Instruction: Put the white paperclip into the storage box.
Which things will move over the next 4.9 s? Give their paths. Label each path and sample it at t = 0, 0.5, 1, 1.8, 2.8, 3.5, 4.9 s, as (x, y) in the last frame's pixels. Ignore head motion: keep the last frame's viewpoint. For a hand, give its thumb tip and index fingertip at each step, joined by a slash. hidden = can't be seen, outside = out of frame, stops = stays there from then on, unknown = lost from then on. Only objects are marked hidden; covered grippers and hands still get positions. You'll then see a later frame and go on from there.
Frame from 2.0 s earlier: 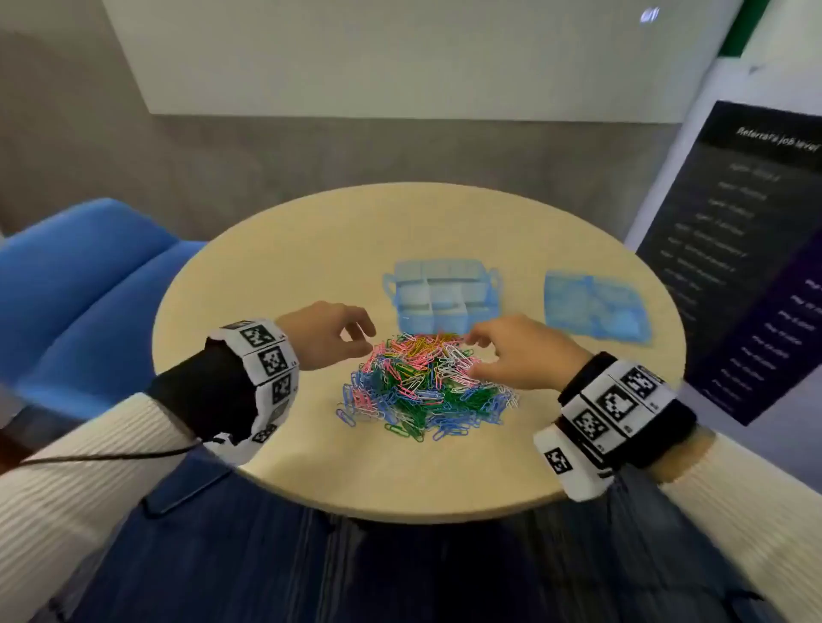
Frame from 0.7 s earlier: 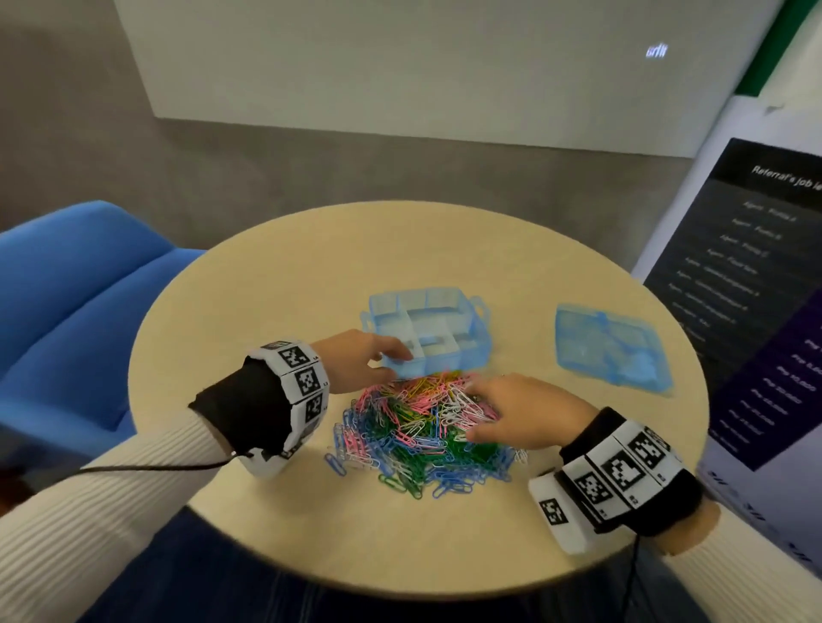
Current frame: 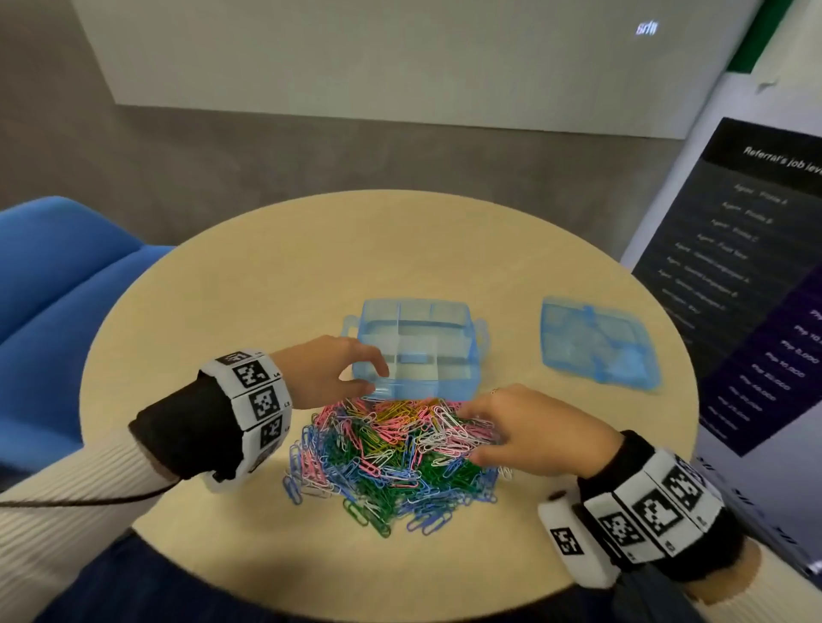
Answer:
bunch of mostly white and pink paperclips: hidden hidden (449, 419) (416, 382) (389, 385) (349, 382) (368, 385)
left hand: (375, 383)/(386, 376) (388, 430)/(390, 411) (403, 418)/(406, 404) (405, 360)/(451, 388) (397, 359)/(445, 371) (355, 358)/(401, 349) (358, 349)/(412, 353)
right hand: (465, 456)/(454, 423) (445, 458)/(447, 401) (460, 430)/(464, 419) (404, 386)/(408, 374) (413, 376)/(420, 372) (368, 363)/(360, 359) (383, 323)/(378, 326)

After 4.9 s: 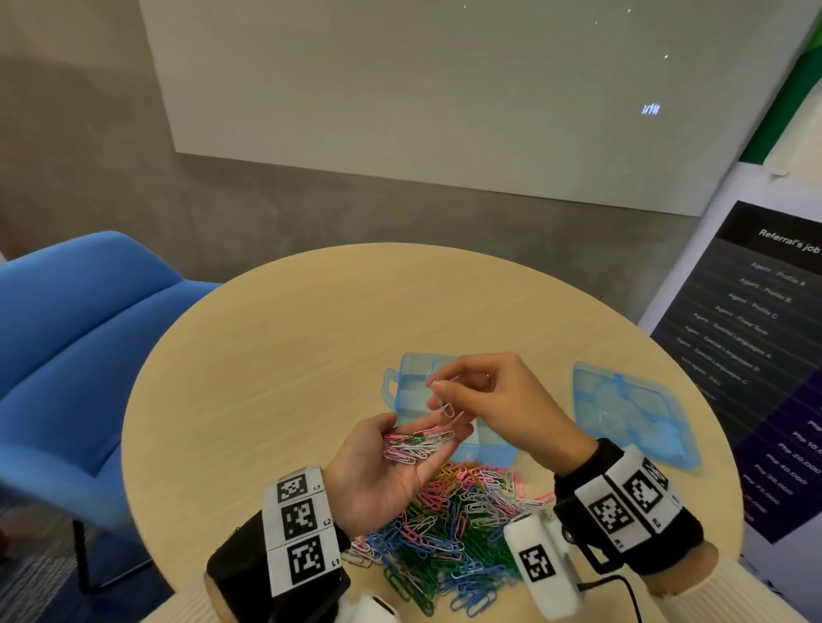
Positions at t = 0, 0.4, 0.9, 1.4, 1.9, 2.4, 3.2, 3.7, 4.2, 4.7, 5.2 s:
bunch of mostly white and pink paperclips: (416, 446) (414, 444) (400, 426) (409, 430) (406, 427) (415, 422) (413, 426) (422, 428) (392, 419) (405, 420) (396, 414)
white paperclip: (448, 409) (478, 397) (488, 433) (488, 433) (488, 433) (488, 433) (488, 433) hidden hidden hidden hidden
left hand: (407, 408)/(461, 416) (410, 413)/(453, 415) (393, 397)/(436, 399) (402, 393)/(448, 403) (416, 408)/(453, 410) (409, 402)/(449, 406) (405, 401)/(445, 396) (417, 390)/(463, 400) (382, 400)/(420, 395) (394, 384)/(438, 392) (380, 386)/(419, 387)
right hand: (437, 385)/(430, 388) (485, 408)/(478, 397) (480, 392)/(495, 405) (418, 433)/(398, 413) (424, 419)/(413, 409) (441, 410)/(430, 400) (504, 391)/(504, 394) (433, 413)/(434, 410) (444, 383)/(447, 380) (426, 401)/(425, 403) (420, 390)/(417, 389)

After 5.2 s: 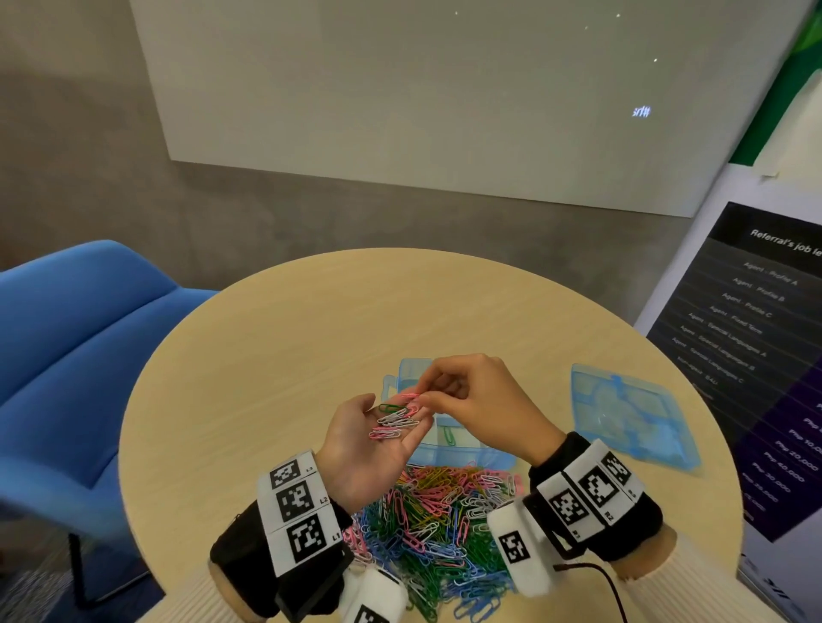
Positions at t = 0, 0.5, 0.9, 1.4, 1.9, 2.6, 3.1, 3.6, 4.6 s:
bunch of mostly white and pink paperclips: (396, 420) (365, 410) (383, 413) (379, 412) (388, 417) (388, 421) (370, 413) (368, 412) (362, 411)
pink paperclip: hidden hidden hidden hidden hidden (396, 406) (416, 384) (415, 383) hidden
left hand: (379, 392)/(418, 393) (343, 384)/(388, 377) (363, 375)/(413, 383) (358, 372)/(409, 379) (375, 389)/(416, 392) (385, 394)/(423, 392) (363, 391)/(402, 380) (406, 391)/(432, 414) (366, 376)/(375, 371)
right hand: (419, 395)/(416, 395) (422, 392)/(417, 390) (404, 396)/(409, 399) (384, 394)/(378, 394) (384, 394)/(386, 403) (395, 393)/(400, 398) (422, 365)/(422, 372) (422, 367)/(424, 373) (391, 383)/(399, 390)

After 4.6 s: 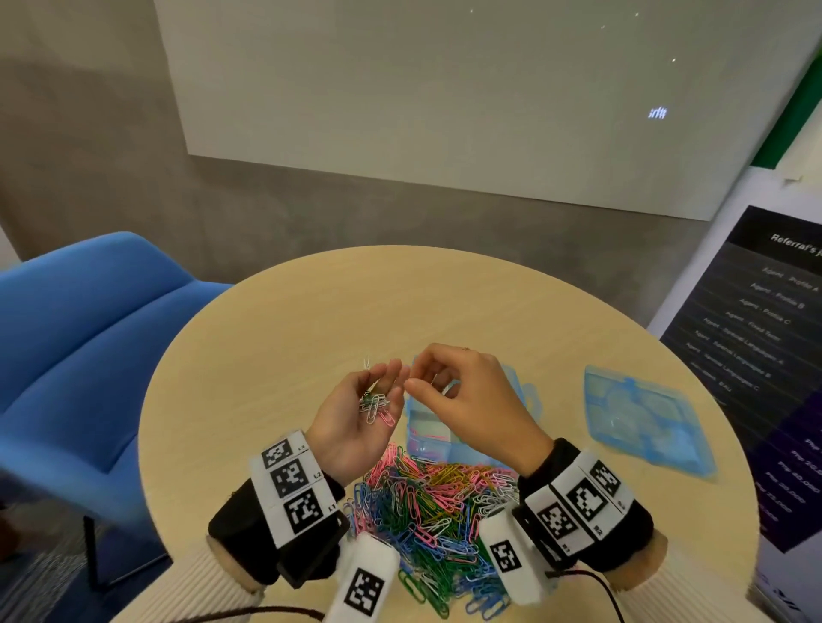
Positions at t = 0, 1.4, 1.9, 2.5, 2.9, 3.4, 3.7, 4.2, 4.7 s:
bunch of mostly white and pink paperclips: (376, 406) (383, 425) (391, 417) (403, 420) (404, 411) (466, 422) (501, 429) stops
green paperclip: hidden hidden hidden (403, 409) (498, 347) (582, 382) (595, 404) (528, 394) hidden
left hand: (381, 371)/(391, 366) (402, 396)/(381, 402) (381, 369)/(427, 381) (398, 376)/(442, 391) (401, 379)/(437, 382) (514, 348)/(542, 372) (507, 368)/(534, 385) (466, 349)/(482, 366) (285, 379)/(263, 369)
right hand: (407, 379)/(415, 385) (410, 380)/(395, 380) (392, 413)/(382, 409) (410, 401)/(404, 402) (506, 350)/(505, 358) (587, 387)/(586, 394) (601, 410)/(600, 417) (533, 395)/(537, 399) (504, 421)/(501, 425)

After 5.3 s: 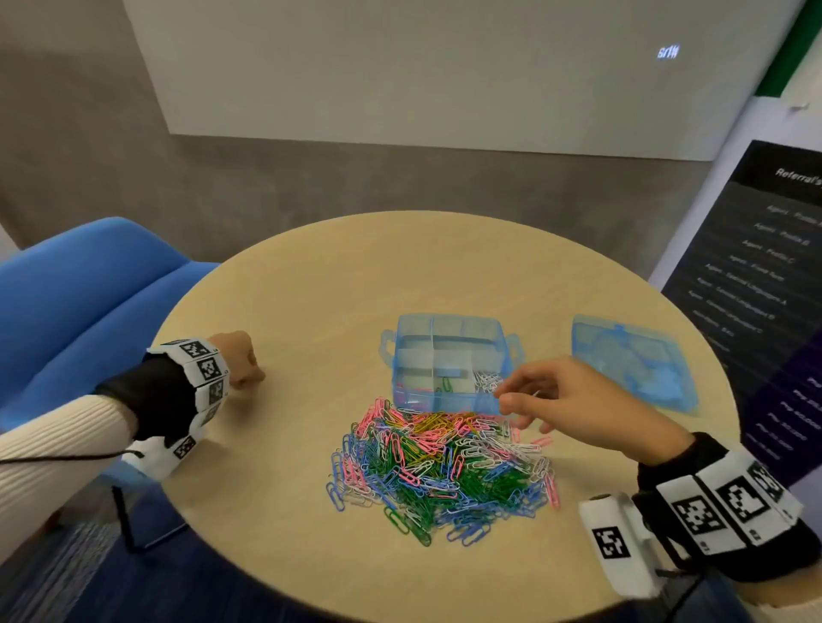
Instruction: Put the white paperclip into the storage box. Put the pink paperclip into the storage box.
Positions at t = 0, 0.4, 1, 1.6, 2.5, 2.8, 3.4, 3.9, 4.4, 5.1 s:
blue compartment storage box: (450, 364) (450, 364) (450, 364) (451, 347) (436, 350) stops
pink paperclip: (319, 358) (391, 348) hidden hidden hidden hidden hidden hidden hidden hidden
bunch of mostly pink and yellow paperclips: hidden hidden hidden hidden hidden (450, 427) (460, 416) (456, 398) (448, 385) (424, 402)
left hand: (260, 377)/(246, 386) (389, 344)/(381, 347) (437, 429)/(446, 413) (426, 417)/(434, 377) (421, 451)/(434, 399) (418, 452)/(429, 409) (419, 395)/(427, 359) (418, 428)/(420, 382) (433, 346)/(477, 387) (426, 376)/(466, 386)
right hand: (498, 398)/(494, 399) (515, 406)/(519, 409) (490, 399)/(497, 409) (469, 377)/(464, 371) (443, 415)/(435, 397) (457, 438)/(437, 398) (450, 422)/(444, 412) (447, 397)/(442, 393) (451, 383)/(442, 374) (448, 390)/(446, 387)

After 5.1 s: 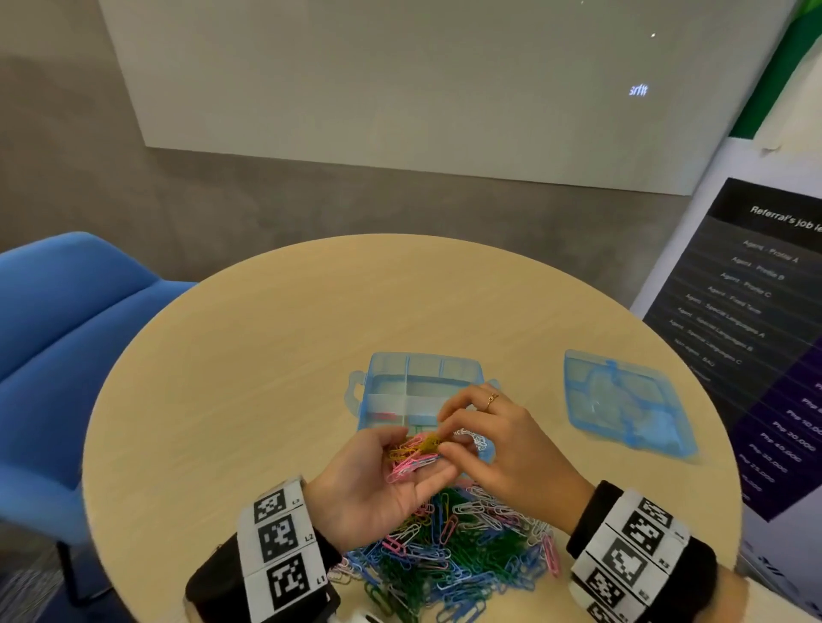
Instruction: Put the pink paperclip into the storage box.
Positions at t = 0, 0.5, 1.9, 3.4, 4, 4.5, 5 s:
bunch of mostly pink and yellow paperclips: (412, 455) (411, 457) (341, 400) (346, 403) (353, 404) (347, 408) (335, 393)
left hand: (414, 424)/(458, 435) (417, 426)/(447, 432) (335, 376)/(379, 376) (321, 354)/(392, 374) (339, 356)/(400, 375) (333, 369)/(388, 377) (293, 352)/(369, 360)
right hand: (439, 443)/(436, 437) (441, 434)/(431, 430) (390, 341)/(381, 339) (369, 395)/(351, 379) (361, 382)/(356, 377) (375, 354)/(378, 357) (336, 383)/(343, 379)

